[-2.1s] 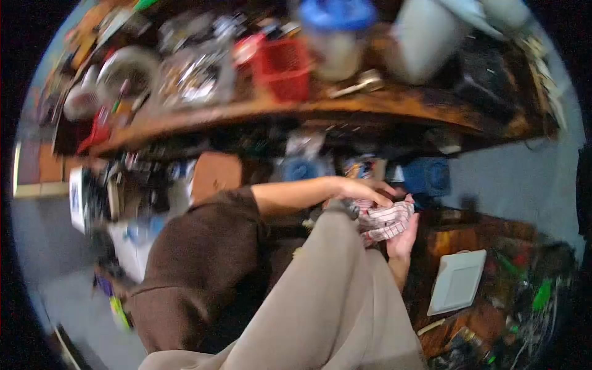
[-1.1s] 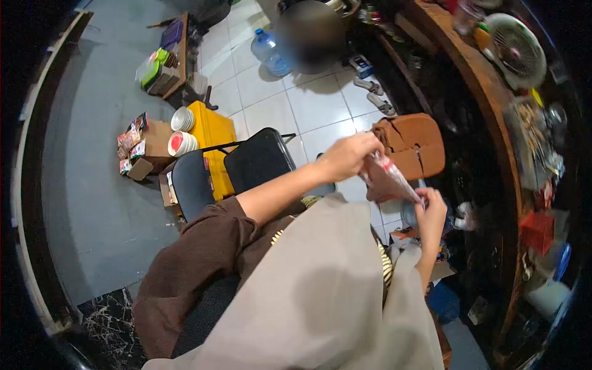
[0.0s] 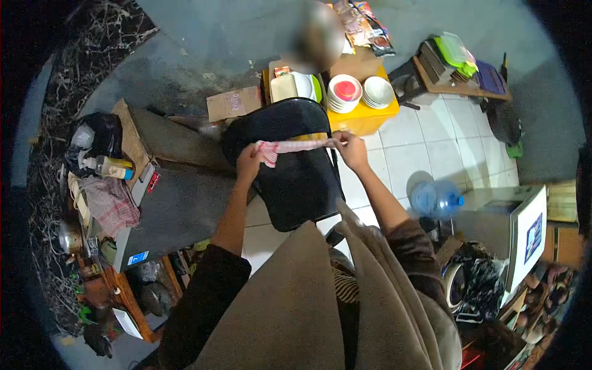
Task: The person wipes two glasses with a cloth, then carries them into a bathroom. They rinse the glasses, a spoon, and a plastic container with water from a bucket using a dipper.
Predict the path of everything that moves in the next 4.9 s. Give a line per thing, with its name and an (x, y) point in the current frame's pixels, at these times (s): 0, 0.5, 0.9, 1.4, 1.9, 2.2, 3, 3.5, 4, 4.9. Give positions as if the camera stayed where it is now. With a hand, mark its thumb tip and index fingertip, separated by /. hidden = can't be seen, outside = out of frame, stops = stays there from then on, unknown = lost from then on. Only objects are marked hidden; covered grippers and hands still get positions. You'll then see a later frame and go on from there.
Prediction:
red and white checked cloth: (291, 146) (265, 119) (268, 117) (268, 117) (268, 117) (268, 117) hidden hidden hidden hidden
left hand: (262, 152)/(259, 150) (251, 126)/(239, 112) (270, 134)/(260, 123) (443, 130)/(436, 110) (476, 115)/(469, 101) (502, 93)/(498, 85) (549, 128)/(548, 125) (559, 136)/(557, 135) (561, 165)/(559, 165) (569, 196)/(567, 196)
right hand: (335, 141)/(336, 137) (280, 116)/(280, 92) (322, 135)/(328, 111) (472, 170)/(473, 158) (512, 150)/(511, 144) (518, 124)/(517, 121) (553, 142)/(552, 143) (557, 148)/(558, 148) (560, 174)/(559, 176) (570, 201)/(569, 203)

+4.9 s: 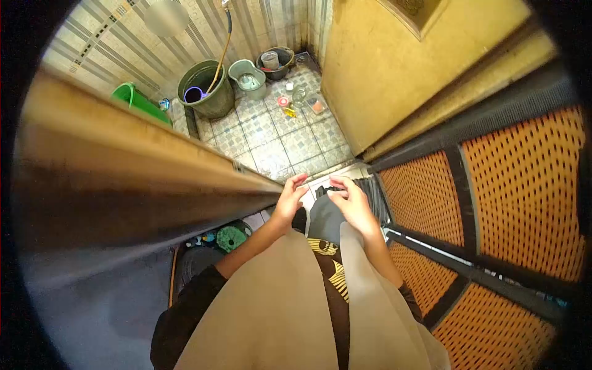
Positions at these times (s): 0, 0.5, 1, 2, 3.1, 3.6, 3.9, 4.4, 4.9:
clear glass mug: hidden (221, 156) (221, 156) (228, 172) (176, 118) (250, 112) (322, 155) (390, 254) (340, 331)
clear glass mug: hidden (216, 153) (216, 153) (216, 153) (162, 76) (211, 82) (276, 112) (336, 272) (283, 344)
left hand: (306, 184)/(305, 176) (280, 103)/(271, 106) (222, 122)/(225, 129) (222, 168)/(226, 165) (168, 117)/(177, 120) (255, 104)/(267, 99) (336, 143)/(339, 136) (413, 252)/(410, 240) (355, 343)/(361, 325)
right hand: (330, 194)/(334, 177) (328, 76)/(323, 71) (261, 83)/(260, 82) (215, 150)/(212, 147) (164, 71)/(170, 64) (202, 83)/(201, 77) (261, 115)/(253, 112) (318, 277)/(316, 268) (266, 349)/(264, 342)

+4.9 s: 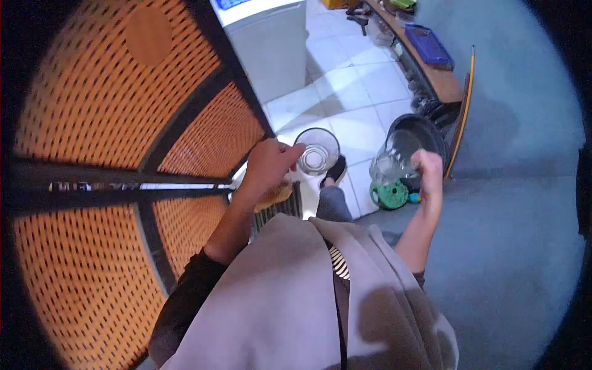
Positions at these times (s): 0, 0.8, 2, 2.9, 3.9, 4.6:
clear glass mug: (315, 153) (445, 122) outside outside outside outside
clear glass mug: (395, 159) (452, 156) outside outside outside outside
left hand: (302, 148)/(290, 167) (449, 113)/(446, 113) outside outside outside outside
right hand: (417, 155)/(415, 166) (460, 147)/(457, 157) outside outside outside outside

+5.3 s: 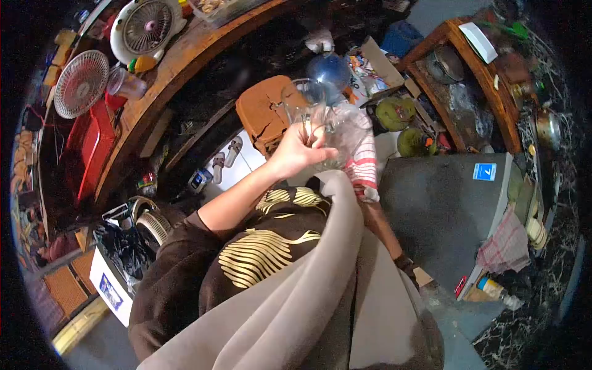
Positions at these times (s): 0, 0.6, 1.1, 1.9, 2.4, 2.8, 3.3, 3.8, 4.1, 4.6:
red and white checked cloth: (356, 148) (274, 99) (250, 127) (247, 127) (287, 115) (242, 100) (263, 114) (211, 99) (226, 94) (247, 147)
clear glass mug: (298, 106) (247, 99) (243, 112) (251, 103) (255, 94) (249, 90) (255, 98) (237, 82) (243, 72) (245, 61)
clear glass mug: (321, 116) (270, 100) (266, 117) (256, 144) (257, 134) (254, 124) (260, 139) (248, 111) (258, 86) (248, 113)
left hand: (333, 153)/(308, 150) (266, 142)/(250, 140) (237, 158)/(234, 153) (243, 130)/(233, 129) (239, 110)/(233, 110) (234, 107)/(228, 108) (239, 116)/(232, 119) (222, 99)/(220, 104) (240, 87)/(238, 80) (222, 79)/(235, 78)
right hand: (368, 128)/(353, 131) (299, 133)/(293, 127) (250, 157)/(241, 148) (245, 146)/(241, 147) (305, 144)/(297, 117) (273, 125)/(276, 124) (249, 143)/(243, 137) (255, 123)/(246, 116) (247, 116)/(243, 100) (246, 136)/(247, 104)

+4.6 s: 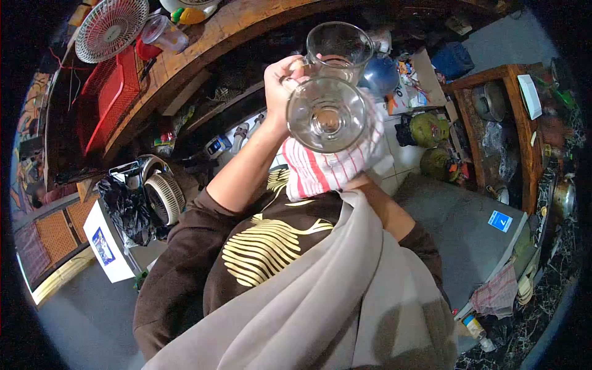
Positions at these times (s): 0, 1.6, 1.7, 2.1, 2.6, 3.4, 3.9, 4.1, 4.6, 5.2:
red and white checked cloth: (333, 165) (389, 128) (383, 131) (416, 115) (358, 116) (379, 112) (381, 110) (412, 103) (459, 157) (498, 144)
clear glass mug: (339, 54) (354, 80) (353, 76) (347, 103) (342, 98) (327, 74) (333, 96) (364, 94) (462, 132) (483, 83)
clear glass mug: (327, 115) (322, 155) (331, 169) (333, 157) (332, 167) (323, 156) (330, 170) (315, 159) (415, 169) (479, 118)
left hand: (308, 66)/(318, 68) (332, 107)/(305, 115) (333, 111)/(306, 117) (313, 114)/(305, 113) (324, 127)/(329, 124) (324, 120)/(322, 113) (325, 126)/(312, 120) (321, 104)/(310, 102) (430, 142)/(422, 138) (467, 90)/(464, 88)
right hand: (306, 133)/(317, 98) (370, 107)/(368, 92) (375, 111)/(370, 96) (399, 130)/(397, 105) (351, 136)/(337, 102) (363, 133)/(359, 105) (360, 106)/(357, 87) (395, 92)/(366, 80) (442, 145)/(437, 129) (497, 131)/(482, 122)

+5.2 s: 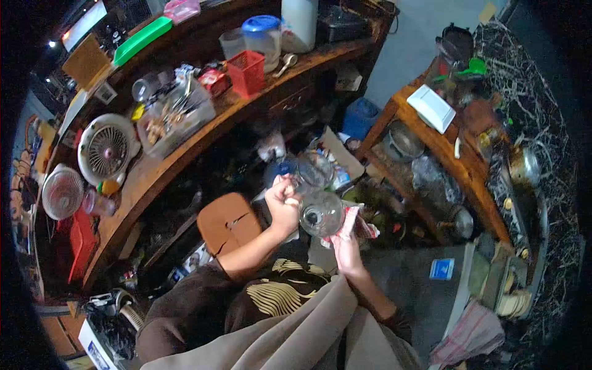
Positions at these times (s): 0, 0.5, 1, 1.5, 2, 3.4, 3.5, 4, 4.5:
red and white checked cloth: (359, 225) (371, 158) (389, 117) (357, 32) (351, 24) (351, 25) (351, 27) (354, 37) (355, 54)
clear glass mug: (313, 173) (359, 105) (357, 60) (337, 15) hidden (338, 20) (339, 19) (333, 20) hidden
clear glass mug: (321, 214) (366, 127) (373, 96) (349, 23) (337, 24) hidden hidden hidden hidden
left hand: (295, 193)/(285, 198) (348, 124)/(344, 121) (348, 63)/(352, 75) (332, 7)/(334, 14) (327, 20)/(330, 24) (344, 27)/(344, 31) (345, 26)/(345, 31) (345, 27)/(339, 30) (355, 41)/(366, 52)
right hand: (349, 213)/(331, 213) (369, 145)/(365, 144) (388, 106)/(388, 101) (356, 27)/(361, 27) (343, 19)/(343, 22) (354, 26)/(355, 27) (355, 28)/(355, 28) (355, 38)/(356, 37) (372, 45)/(356, 47)

